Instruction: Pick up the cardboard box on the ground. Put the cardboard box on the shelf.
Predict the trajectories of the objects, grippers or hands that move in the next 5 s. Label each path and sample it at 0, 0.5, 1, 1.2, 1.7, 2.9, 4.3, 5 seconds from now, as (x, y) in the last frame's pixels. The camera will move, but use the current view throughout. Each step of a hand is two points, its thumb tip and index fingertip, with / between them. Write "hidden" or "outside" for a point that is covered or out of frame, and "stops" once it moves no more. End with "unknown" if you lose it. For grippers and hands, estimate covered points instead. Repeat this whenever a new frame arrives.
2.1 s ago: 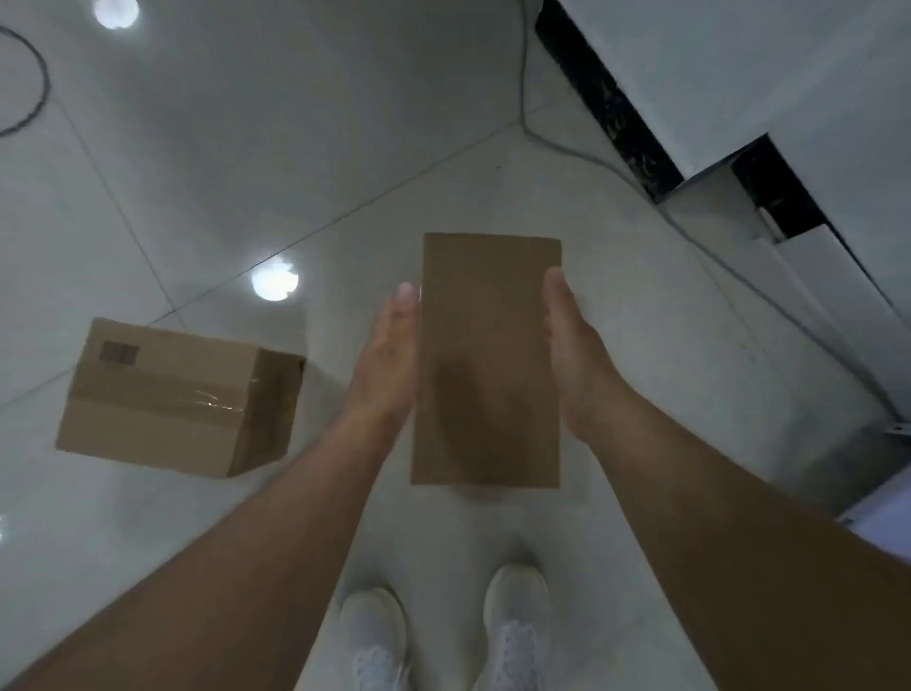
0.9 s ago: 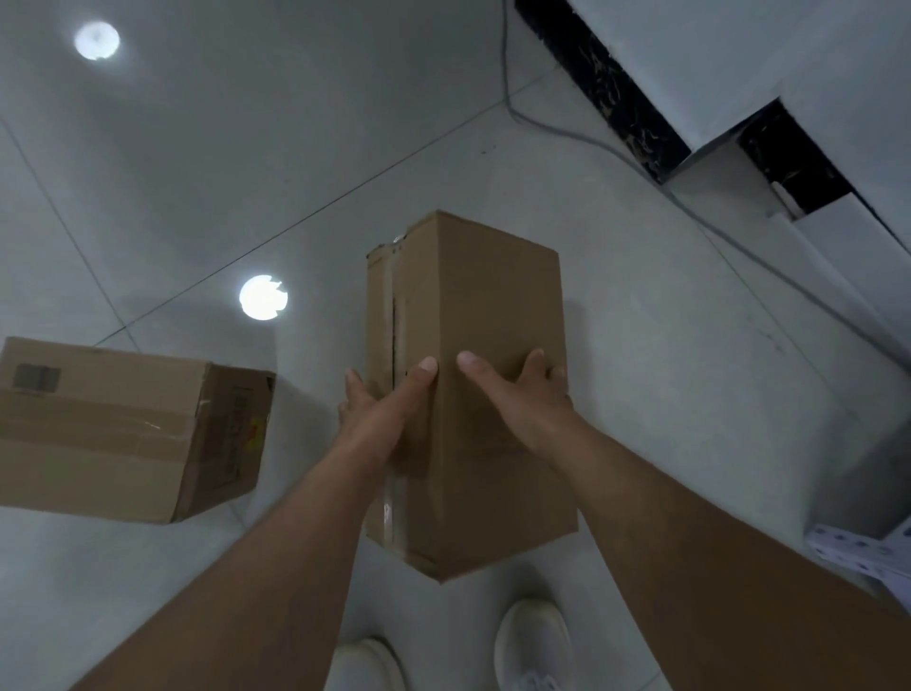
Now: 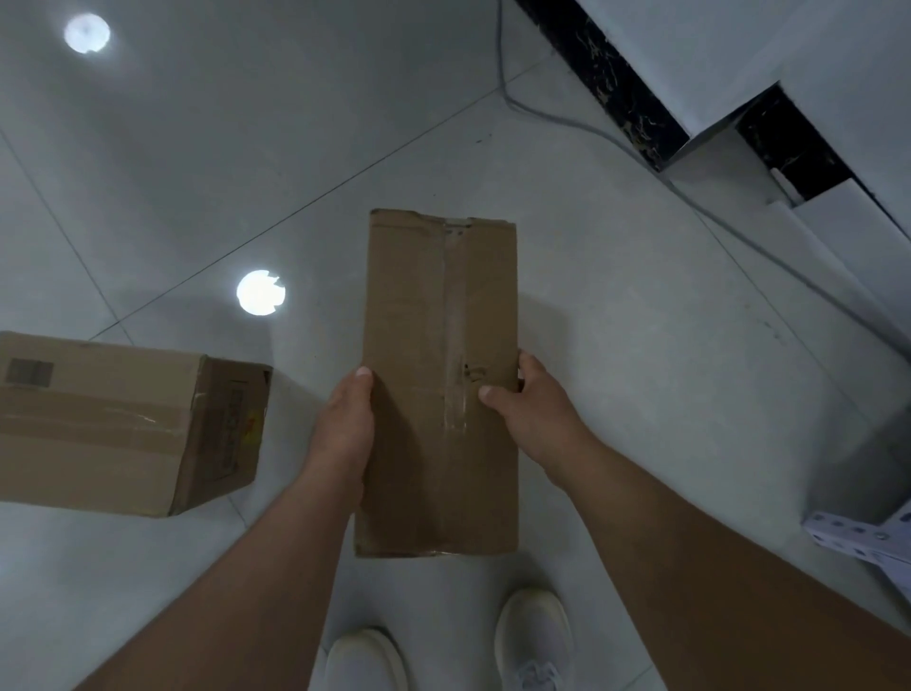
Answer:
long plain cardboard box with white label: (440, 385) (425, 313) (430, 364) (432, 370) (440, 381) hidden hidden hidden
left hand: (362, 366)/(364, 371) (420, 317)/(412, 295) (315, 379)/(281, 393) (295, 386)/(309, 396) (278, 394)/(325, 398) unknown
right hand: (475, 389)/(494, 351) (464, 393)/(463, 397) (575, 363)/(620, 358) (555, 359)/(592, 351) (559, 361)/(604, 369) unknown

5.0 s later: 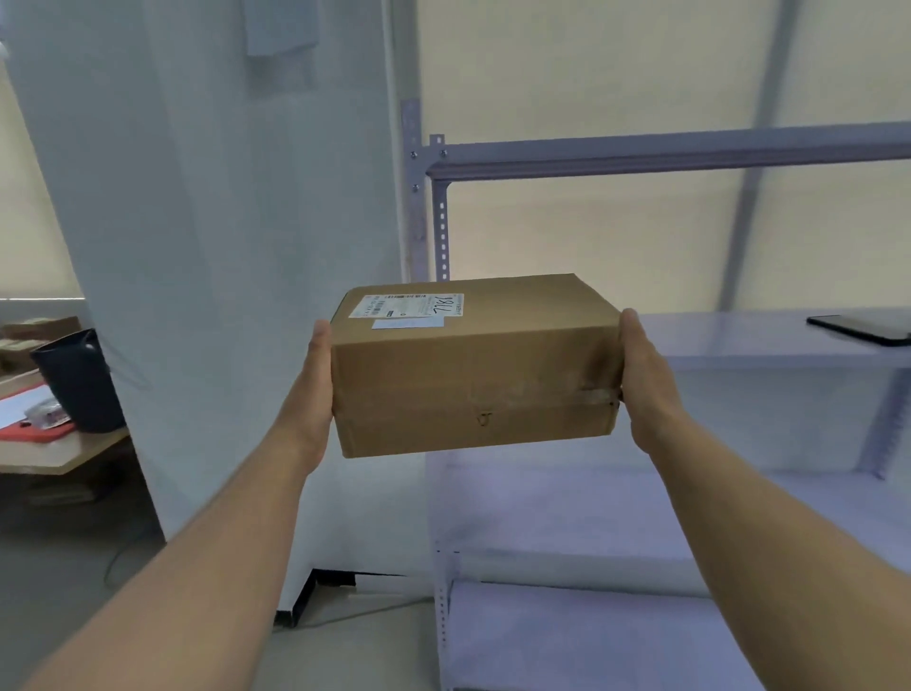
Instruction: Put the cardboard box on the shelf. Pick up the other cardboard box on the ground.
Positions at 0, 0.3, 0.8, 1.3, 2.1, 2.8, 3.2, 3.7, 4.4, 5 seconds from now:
long plain cardboard box with white label: (477, 365) (559, 326) (572, 304) (554, 305) (546, 300) (557, 297) (557, 297) hidden hidden hidden
left hand: (322, 318)/(383, 321) (441, 280)/(484, 288) (483, 269)/(502, 274) (506, 314)/(472, 289) (498, 313)/(466, 285) (497, 291)/(458, 271) (428, 339)/(390, 328) (206, 472)/(156, 481) outside outside
right hand: (627, 308)/(600, 326) (693, 276)/(660, 296) (671, 265)/(652, 285) (613, 315)/(629, 298) (603, 311)/(623, 293) (602, 288)/(634, 270) (497, 338)/(503, 339) (284, 426)/(299, 441) outside outside

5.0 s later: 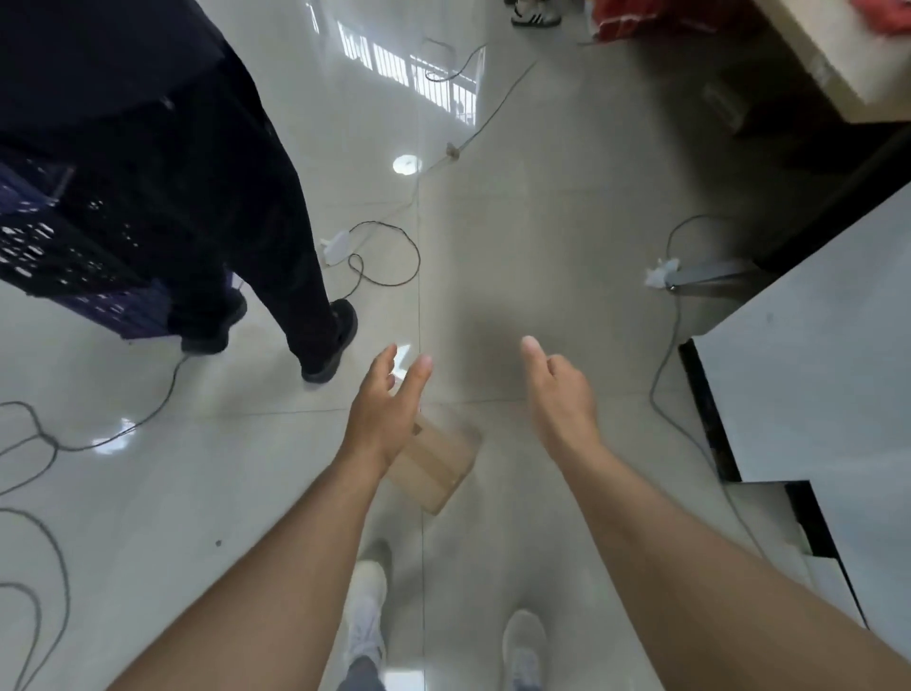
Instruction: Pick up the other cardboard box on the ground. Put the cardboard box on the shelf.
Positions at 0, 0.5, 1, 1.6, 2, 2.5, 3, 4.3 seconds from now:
small cardboard box with red-yellow tape: (430, 463) (430, 463) (430, 463) (433, 435) (430, 453) (429, 460) (429, 443) (405, 442)
left hand: (424, 353)/(396, 334) (409, 375)/(398, 369) (424, 406)/(410, 396) (398, 424)/(402, 430) (406, 429)/(401, 444) (402, 418)/(399, 434) (394, 451)/(403, 441) (350, 412)/(386, 419)
right hand: (531, 338)/(533, 386) (490, 382)/(484, 407) (467, 427)/(485, 451) (471, 440)/(468, 443) (457, 455)/(465, 460) (466, 430)/(475, 454) (468, 457)/(468, 455) (478, 446)/(470, 441)

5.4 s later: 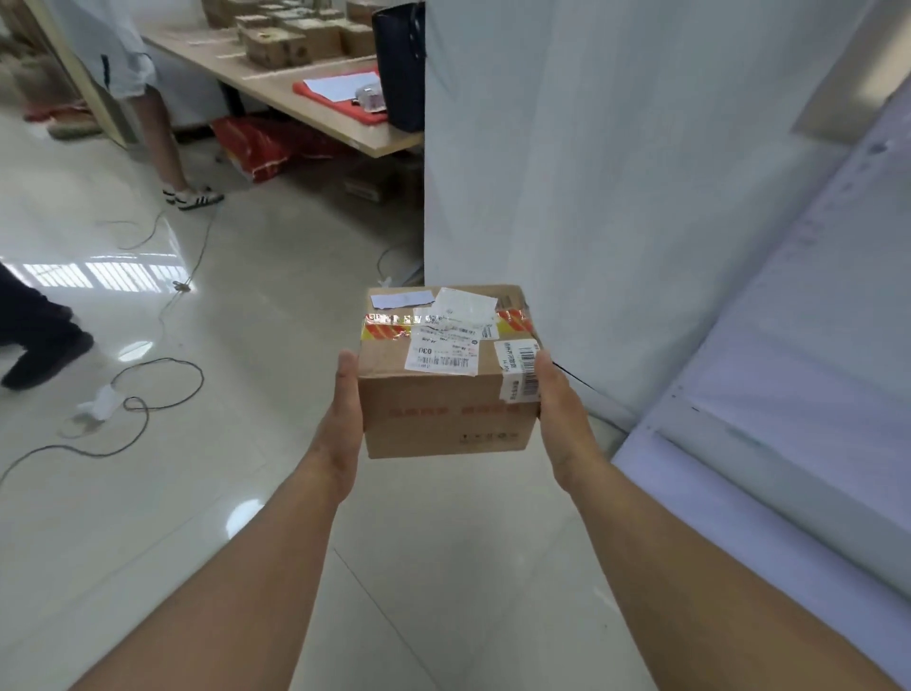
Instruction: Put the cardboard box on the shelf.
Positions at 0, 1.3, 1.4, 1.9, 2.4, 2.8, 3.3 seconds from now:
small cardboard box with red-yellow tape: (448, 370) outside outside outside (873, 407) (871, 392) (871, 388)
left hand: (347, 348)/(410, 350) (858, 374)/(899, 404) (877, 382)/outside (869, 409)/(874, 379) (797, 415)/(810, 378) (797, 394)/(789, 356) (809, 396)/(789, 340)
right hand: (541, 350)/(505, 356) outside outside outside outside outside (910, 442)/outside

